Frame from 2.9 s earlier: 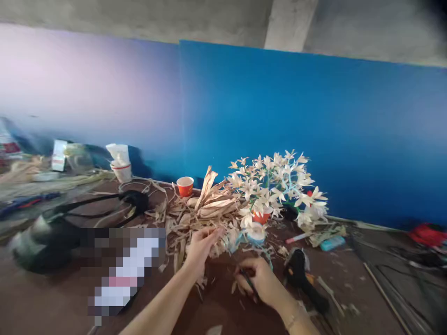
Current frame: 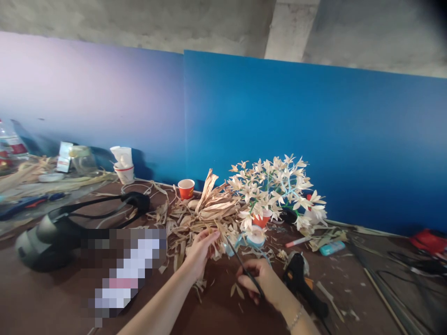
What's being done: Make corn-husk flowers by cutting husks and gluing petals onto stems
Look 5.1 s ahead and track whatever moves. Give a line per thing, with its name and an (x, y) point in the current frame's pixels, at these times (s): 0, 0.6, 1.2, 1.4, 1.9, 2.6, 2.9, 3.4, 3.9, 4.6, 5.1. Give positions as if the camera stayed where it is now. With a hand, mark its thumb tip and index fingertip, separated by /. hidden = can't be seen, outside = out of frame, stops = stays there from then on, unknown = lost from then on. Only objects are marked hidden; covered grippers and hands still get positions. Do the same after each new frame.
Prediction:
black scissors: (244, 266) (245, 267) (245, 268) (245, 267) (245, 268) (246, 269) (246, 269) (254, 269) (220, 262) (228, 259) (228, 259)
short tan corn husk piece: (221, 234) (220, 236) (222, 237) (222, 237) (225, 240) (226, 242) (225, 243) (209, 230) hidden hidden hidden
left hand: (221, 231)/(219, 234) (221, 231)/(219, 237) (222, 232)/(218, 241) (223, 233)/(219, 241) (227, 236)/(224, 244) (226, 238)/(223, 245) (228, 238)/(226, 248) (214, 230)/(213, 235) (210, 231)/(214, 218) (219, 239)/(227, 236) (228, 246)/(234, 248)
right hand: (237, 279)/(238, 278) (241, 281)/(240, 281) (239, 280)/(240, 280) (239, 280)/(240, 281) (239, 282)/(239, 283) (241, 282)/(241, 283) (243, 283)/(243, 283) (245, 272)/(247, 264) (217, 270)/(221, 255) (226, 299)/(237, 265) (244, 289)/(241, 289)

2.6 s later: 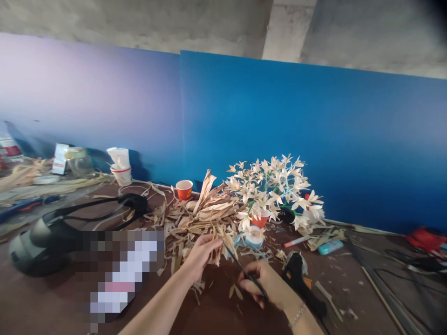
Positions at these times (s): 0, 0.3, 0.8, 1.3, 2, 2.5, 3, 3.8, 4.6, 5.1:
black scissors: (244, 270) (244, 270) (252, 269) (218, 263) (226, 260) (226, 260) (226, 260) hidden hidden hidden
short tan corn husk piece: (224, 243) (223, 243) (207, 231) hidden hidden hidden hidden hidden hidden hidden
small husk petal: hidden hidden (239, 293) (239, 293) (239, 293) (239, 288) (247, 258) stops
left hand: (224, 239)/(222, 246) (226, 239)/(224, 249) (212, 231)/(211, 236) (208, 232)/(212, 219) (217, 240)/(225, 237) (226, 247)/(232, 248) (241, 260)/(245, 257) (238, 263)/(239, 269) (238, 259)/(242, 264) (239, 260)/(243, 264)
right hand: (239, 283)/(239, 284) (241, 284)/(242, 284) (244, 273)/(245, 265) (215, 271)/(219, 257) (224, 301)/(235, 265) (242, 290)/(239, 290) (256, 260)/(253, 259) (248, 264)/(247, 272) (262, 271)/(260, 274) (258, 268)/(251, 262)

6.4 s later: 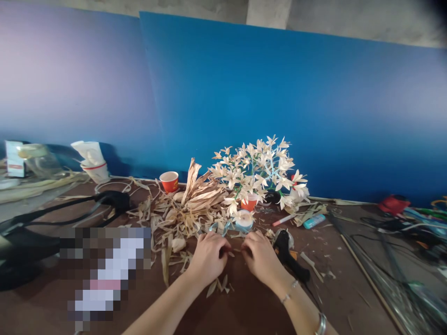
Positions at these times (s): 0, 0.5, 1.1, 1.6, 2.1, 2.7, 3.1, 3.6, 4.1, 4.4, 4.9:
small husk petal: (224, 282) (224, 282) (224, 282) (224, 282) (224, 282) (224, 282) (224, 282) (223, 286) (233, 248) stops
left hand: (224, 252)/(230, 253) (231, 249)/(233, 252) (230, 248)/(231, 252) (224, 241)/(225, 247) (228, 245)/(227, 252) (217, 234)/(219, 236) (220, 231)/(219, 235) (222, 234)/(224, 238) (229, 244)/(230, 250) stops
right hand: (246, 249)/(243, 254) (240, 248)/(238, 249) (239, 247)/(239, 252) (247, 244)/(242, 242) (239, 245)/(237, 251) (244, 242)/(236, 244) (231, 277)/(226, 276) (228, 280)/(225, 280) (241, 248)/(239, 251) stops

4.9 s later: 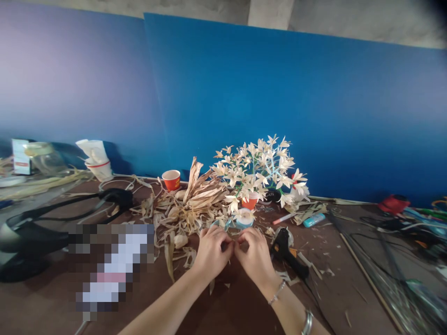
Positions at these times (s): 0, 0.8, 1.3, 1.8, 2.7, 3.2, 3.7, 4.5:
small husk petal: hidden hidden hidden (211, 275) (232, 242) stops
left hand: (231, 242)/(230, 248) (230, 239)/(230, 244) (228, 234)/(230, 238) (217, 223)/(218, 233) (232, 238)/(232, 245) stops
right hand: (240, 243)/(240, 247) (241, 240)/(240, 244) (243, 238)/(241, 242) (217, 275)/(214, 275) (237, 243)/(234, 244) (240, 241)/(238, 247) (240, 239)/(238, 238) (239, 240)/(237, 243)

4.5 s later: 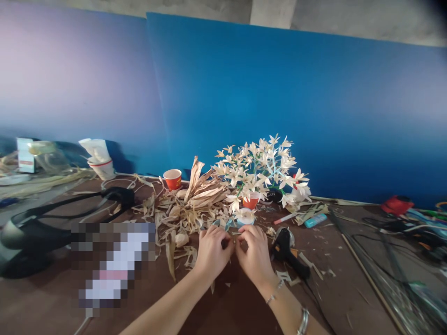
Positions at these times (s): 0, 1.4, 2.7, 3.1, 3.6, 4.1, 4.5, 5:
pointed husk petal: (212, 288) (229, 243) (232, 234) (235, 246) (235, 246) (235, 246) (235, 246) hidden
left hand: (230, 239)/(230, 245) (223, 228)/(227, 234) (229, 238)/(231, 241) (201, 215)/(202, 219) (213, 221)/(215, 222) (224, 239)/(229, 240) (221, 230)/(224, 230) (220, 223)/(222, 235)
right hand: (240, 239)/(237, 243) (232, 245)/(233, 248) (239, 239)/(237, 236) (243, 236)/(240, 239) (246, 237)/(238, 233) (256, 230)/(250, 226) (263, 226)/(258, 228) (240, 233)/(241, 240)

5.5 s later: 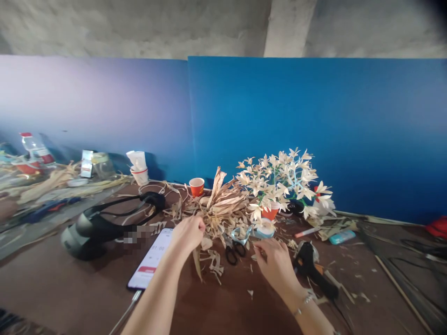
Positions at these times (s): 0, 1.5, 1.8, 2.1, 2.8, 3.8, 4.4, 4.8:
long pale corn husk: hidden (174, 178) (221, 171) (289, 206) (240, 217) (239, 221) (199, 201) (201, 216)
thin pale husk strip: hidden hidden hidden hidden hidden hidden (345, 216) (286, 227)
left hand: (200, 228)/(205, 232) (185, 183)/(180, 183) (227, 217)/(224, 196) (251, 255)/(259, 234) (241, 228)/(239, 232) (242, 234)/(240, 242) (204, 207)/(203, 212) (208, 207)/(207, 203)
right hand: (260, 248)/(254, 249) (262, 249)/(255, 252) (256, 234)/(249, 237) (272, 209)/(262, 208) (247, 228)/(244, 233) (255, 236)/(251, 239) (320, 208)/(318, 211) (272, 217)/(272, 227)

